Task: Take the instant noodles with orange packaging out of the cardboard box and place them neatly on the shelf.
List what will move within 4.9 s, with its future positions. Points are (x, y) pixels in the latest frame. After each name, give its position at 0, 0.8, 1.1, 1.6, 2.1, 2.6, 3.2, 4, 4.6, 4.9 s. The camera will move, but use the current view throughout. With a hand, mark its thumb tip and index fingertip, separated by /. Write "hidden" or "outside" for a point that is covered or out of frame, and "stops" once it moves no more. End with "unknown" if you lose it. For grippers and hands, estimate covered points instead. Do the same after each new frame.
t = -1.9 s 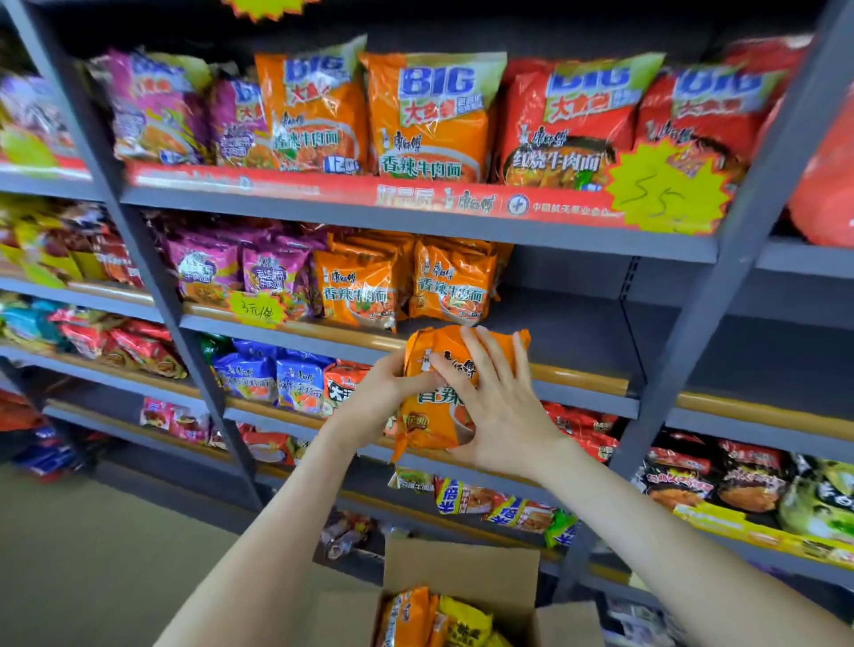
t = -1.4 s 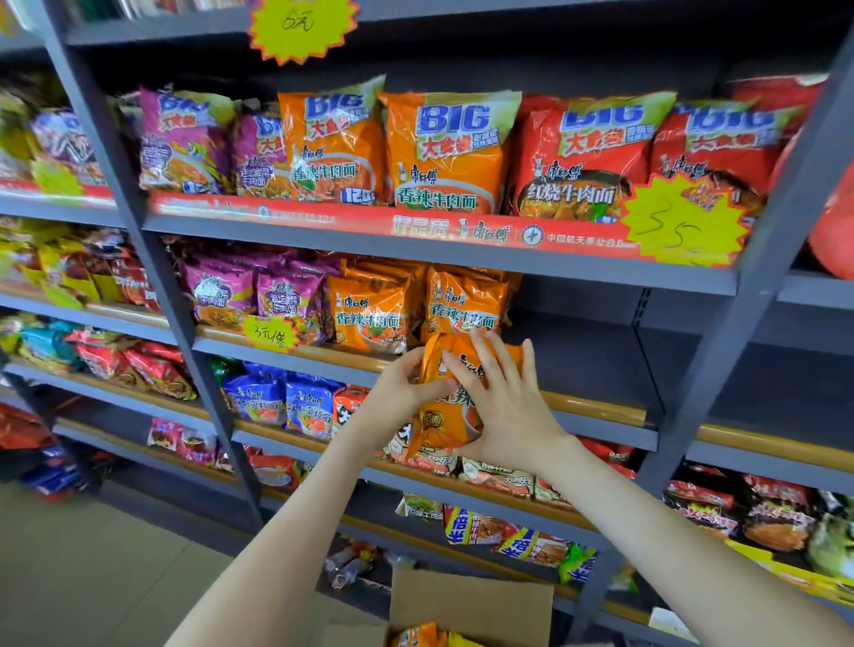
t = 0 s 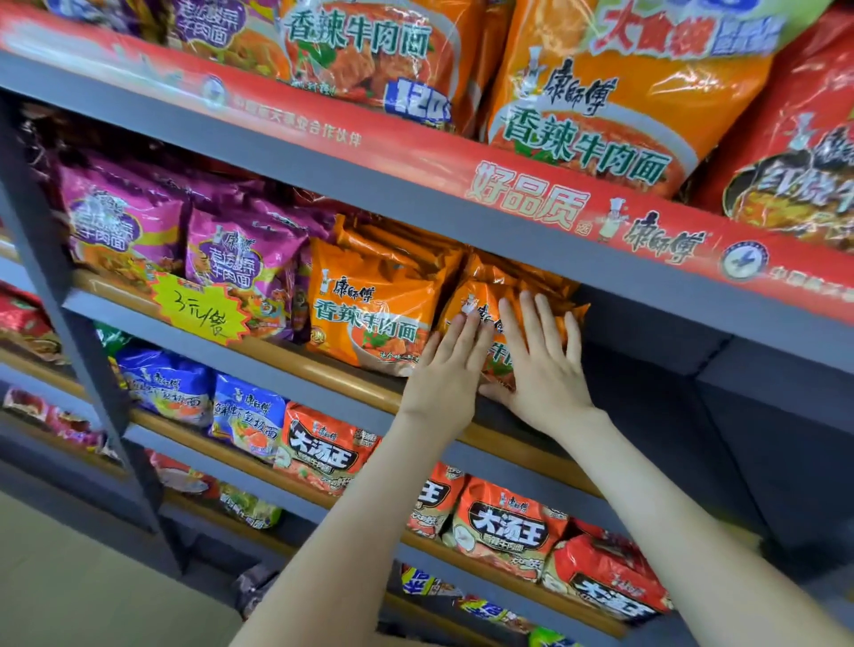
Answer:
orange spicy beef noodle packet: (507, 340) (504, 377) stops
left hand: (469, 369)/(486, 316) outside outside outside outside outside outside outside outside outside
right hand: (482, 381)/(510, 301) outside outside outside outside outside outside outside outside outside

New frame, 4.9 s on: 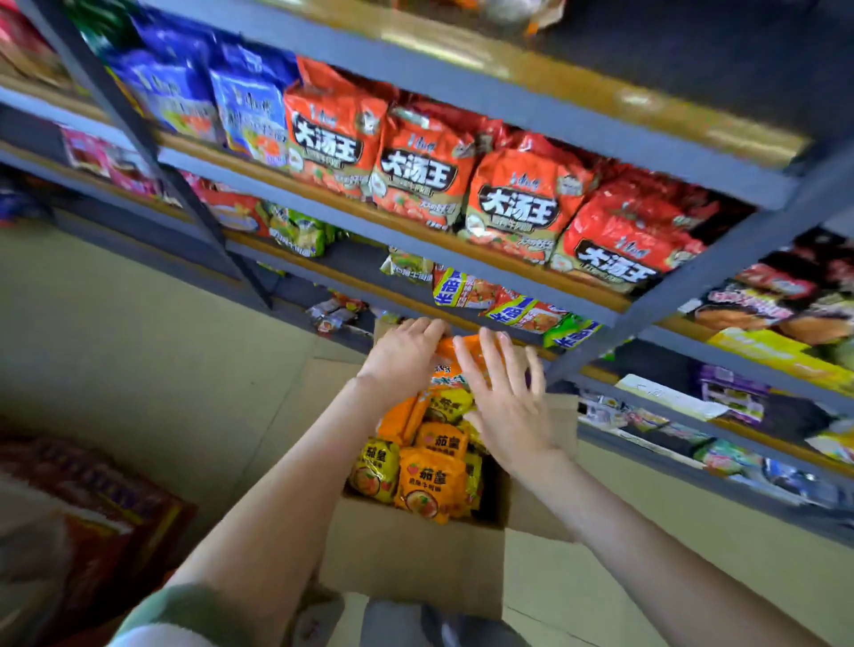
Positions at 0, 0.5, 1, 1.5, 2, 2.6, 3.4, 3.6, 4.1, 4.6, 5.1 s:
orange spicy beef noodle packet: (451, 363) (526, 251) (509, 121) outside outside outside hidden hidden hidden hidden outside
orange spicy beef noodle packet: (400, 416) (400, 416) (400, 416) (400, 416) (400, 416) (400, 416) (400, 416) (400, 416) (392, 400) (392, 391) (420, 313)
left hand: (439, 350)/(444, 325) (542, 220)/(520, 219) (577, 77)/outside (397, 45)/outside outside outside (387, 367)/(372, 331) (389, 427)/(378, 402) (386, 435)/(375, 408) (378, 418)/(373, 384) (433, 376)/(435, 286)
right hand: (473, 426)/(471, 341) (518, 372)/(556, 178) (529, 127)/(575, 47) outside outside (485, 4)/outside (434, 406)/(424, 340) (427, 456)/(420, 402) (388, 410)/(404, 411) (398, 397)/(408, 392) (438, 337)/(452, 310)

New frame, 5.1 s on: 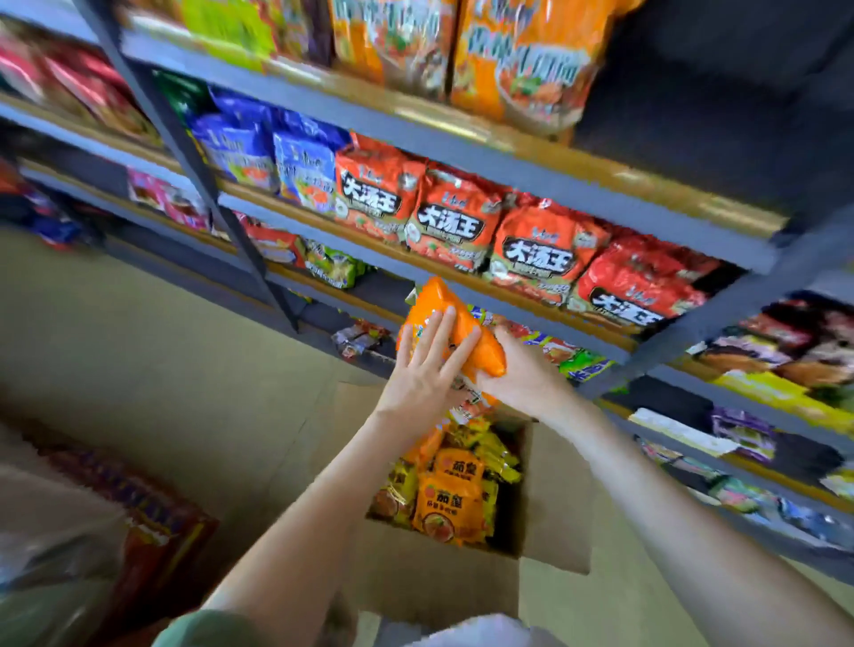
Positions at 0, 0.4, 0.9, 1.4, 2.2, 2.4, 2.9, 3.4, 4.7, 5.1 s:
orange spicy beef noodle packet: (454, 350) (540, 201) (536, 22) (532, 3) (534, 2) (538, 18) (544, 36) (539, 18) hidden hidden
orange spicy beef noodle packet: (427, 447) (427, 447) hidden hidden hidden hidden hidden hidden (417, 433) (428, 409)
left hand: (461, 405)/(466, 325) (502, 243)/(516, 160) (503, 53)/outside (493, 74)/outside (479, 74)/outside (480, 87)/outside (509, 62)/outside (514, 96)/(537, 6) (402, 462)/(395, 441) (421, 418)/(401, 404)
right hand: (469, 370)/(481, 347) (562, 233)/(574, 174) (580, 55)/outside outside (541, 100)/outside (541, 114)/(613, 13) (545, 97)/(587, 65) (528, 119)/(567, 20) (431, 448)/(421, 437) (437, 407)/(441, 399)

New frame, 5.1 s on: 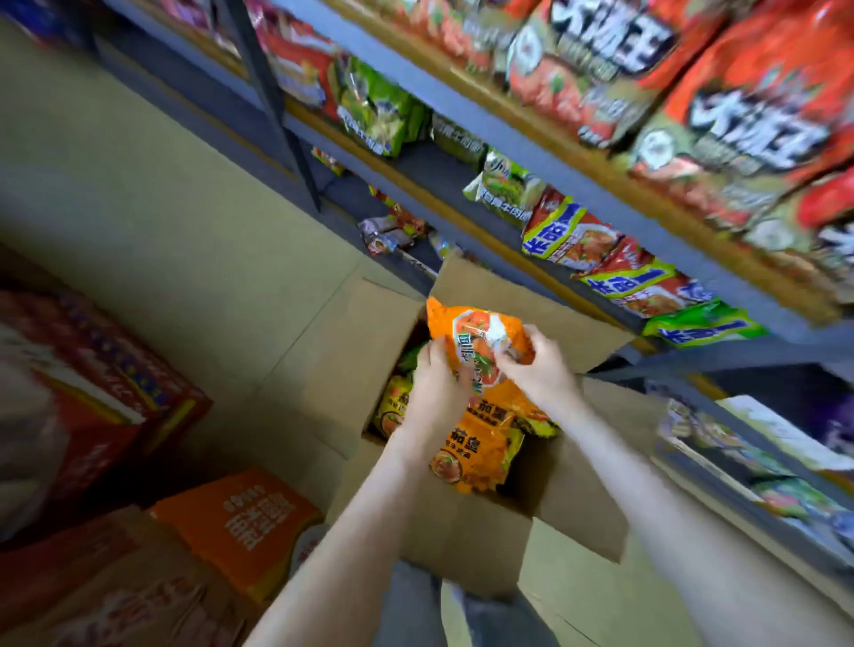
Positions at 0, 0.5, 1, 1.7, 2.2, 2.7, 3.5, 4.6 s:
orange spicy beef noodle packet: (480, 350) (758, 279) outside hidden hidden hidden hidden outside
left hand: (467, 358)/(441, 333) (763, 170)/(608, 187) unknown
right hand: (493, 349)/(499, 338) outside unknown

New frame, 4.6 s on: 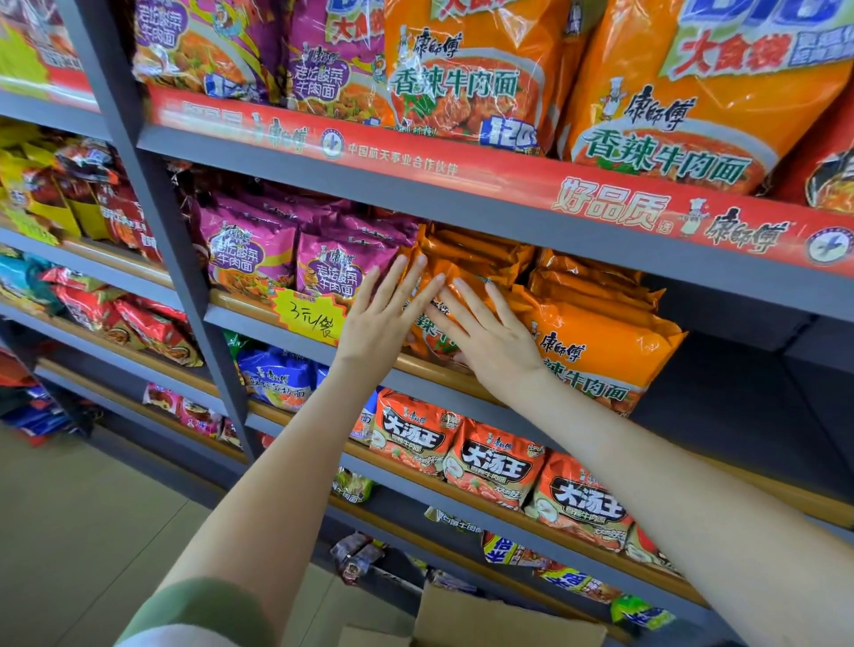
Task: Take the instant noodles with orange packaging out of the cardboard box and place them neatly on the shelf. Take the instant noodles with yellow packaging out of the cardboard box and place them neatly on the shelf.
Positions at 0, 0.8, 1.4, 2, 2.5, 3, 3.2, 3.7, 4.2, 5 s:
left hand: (401, 323)/(432, 271) (389, 304)/(416, 253) (406, 334)/(409, 270) (512, 498)/(490, 436) outside outside outside outside outside outside
right hand: (462, 346)/(434, 294) (477, 350)/(453, 288) (474, 357)/(449, 298) (527, 525)/(523, 459) outside outside outside outside outside outside

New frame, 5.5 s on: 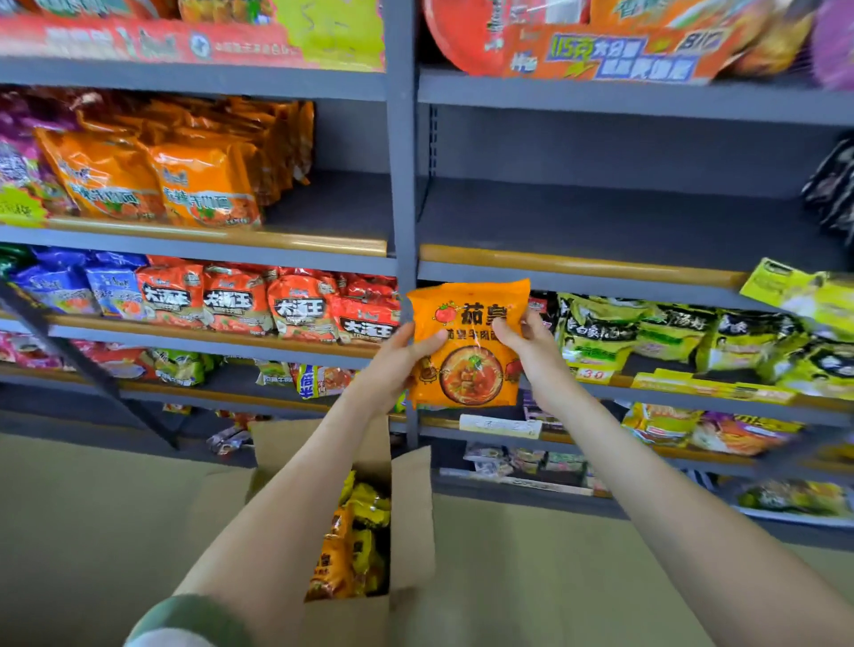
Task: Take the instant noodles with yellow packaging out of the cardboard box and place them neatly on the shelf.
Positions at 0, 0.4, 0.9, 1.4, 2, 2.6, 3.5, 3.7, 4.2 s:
orange tomato beef noodle packet: (467, 344) (595, 282) (730, 222) (762, 192) (720, 220) (743, 189) (776, 163) (784, 161) (776, 185)
left hand: (453, 332)/(435, 324) (572, 273)/(560, 268) (716, 213)/(697, 223) (758, 184)/(694, 152) (729, 229)/(728, 200) (730, 221)/(748, 177) (739, 201)/(763, 162) (740, 199)/(763, 160) (778, 198)/(770, 162)
right hand: (491, 319)/(497, 308) (618, 258)/(619, 253) (720, 251)/(777, 193) (757, 219)/(797, 147) (715, 245)/(722, 195) (723, 230)/(749, 169) (746, 202)/(775, 143) (750, 198)/(784, 143) (766, 204)/(792, 153)

